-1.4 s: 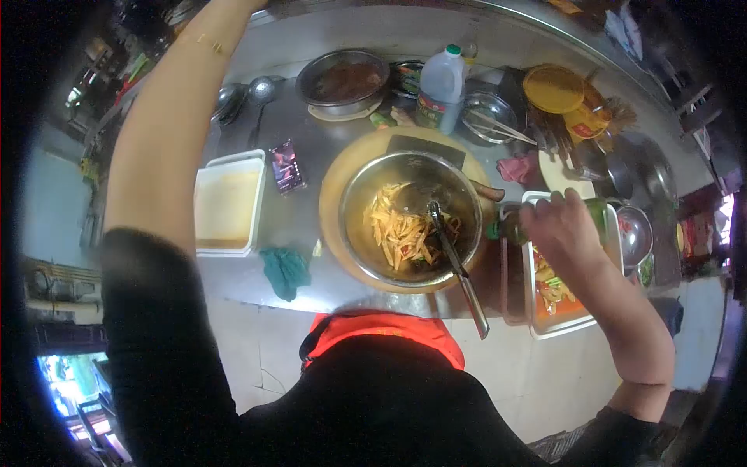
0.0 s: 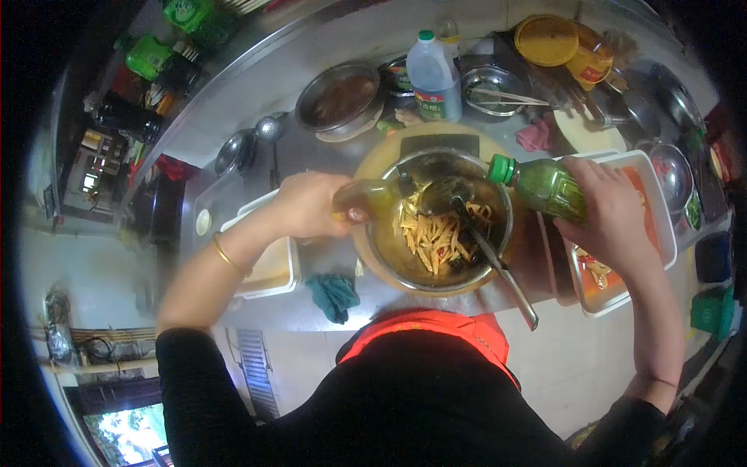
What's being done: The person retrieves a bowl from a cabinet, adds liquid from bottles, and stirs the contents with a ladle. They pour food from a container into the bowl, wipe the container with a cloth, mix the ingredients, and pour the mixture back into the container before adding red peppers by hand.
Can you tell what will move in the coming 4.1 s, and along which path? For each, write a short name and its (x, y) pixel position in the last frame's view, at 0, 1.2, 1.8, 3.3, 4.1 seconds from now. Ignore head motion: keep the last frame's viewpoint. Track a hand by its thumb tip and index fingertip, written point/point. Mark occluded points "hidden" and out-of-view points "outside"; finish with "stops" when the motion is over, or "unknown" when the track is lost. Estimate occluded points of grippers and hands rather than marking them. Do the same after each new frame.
large steel mixing bowl: (439, 221) (439, 221) (438, 219) (431, 222) (428, 209)
long-handled steel ladle: (488, 251) (488, 251) (469, 227) (464, 238) (441, 243)
green plastic bottle: (543, 187) (214, 13) hidden hidden hidden
clear bottle of amber oil: (368, 200) (231, 47) hidden hidden hidden
left hand: (347, 229)/(347, 198) (216, 24)/(198, 17) (385, 270)/(387, 261) (385, 275)/(389, 257) (391, 273)/(397, 254)
right hand: (570, 219)/(569, 164) (241, 26)/outside (485, 293)/(477, 257) (493, 305)/(480, 279) (489, 291)/(472, 267)

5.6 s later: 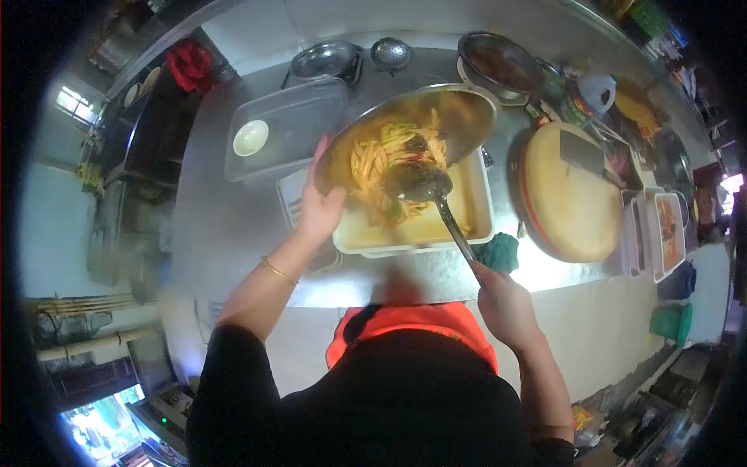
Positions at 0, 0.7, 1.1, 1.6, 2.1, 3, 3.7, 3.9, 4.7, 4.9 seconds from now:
large steel mixing bowl: (405, 146) (407, 127) (405, 108) (356, 110) (576, 218) (590, 203) stops
long-handled steel ladle: (449, 222) (482, 198) (445, 230) (464, 238) (600, 233) (625, 245) stops
white rectangular plastic container: (413, 207) (413, 207) (413, 207) (413, 207) (413, 207) (412, 192) (457, 159) (552, 143) (668, 231) (663, 230)
left hand: (337, 190)/(328, 147) (339, 189)/(317, 150) (328, 184)/(321, 154) (318, 186)/(308, 162) (555, 245)/(544, 230) (335, 230)/(308, 216) (401, 178)/(393, 149) (517, 127)/(503, 103) (668, 183)/(667, 180) (665, 169)/(659, 161)
right hand: (488, 292)/(478, 265) (482, 274)/(488, 243) (483, 306)/(475, 279) (500, 308)/(497, 284) (604, 290)/(608, 271) (487, 193)/(483, 180) (540, 196)/(537, 174) (613, 207)/(615, 185) (685, 274)/(687, 267) (687, 282)/(686, 279)

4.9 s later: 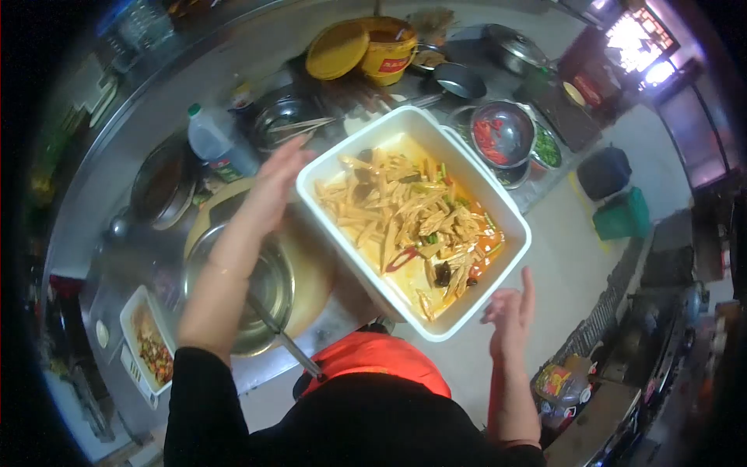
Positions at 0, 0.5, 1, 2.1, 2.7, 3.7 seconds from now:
handful of sliced red peppers: (488, 140) (497, 137) hidden (405, 207) (398, 203) (398, 203)
left hand: (297, 158)/(304, 142) (195, 298)/(183, 284) (272, 461)/(262, 456) (247, 432)/(239, 420) (274, 426)/(266, 414) (294, 439)/(284, 428)
right hand: (512, 290)/(525, 269) (503, 152)/(505, 133) (485, 142)/(482, 129) (398, 199)/(393, 184) (494, 122)/(490, 113) (411, 192)/(397, 185)

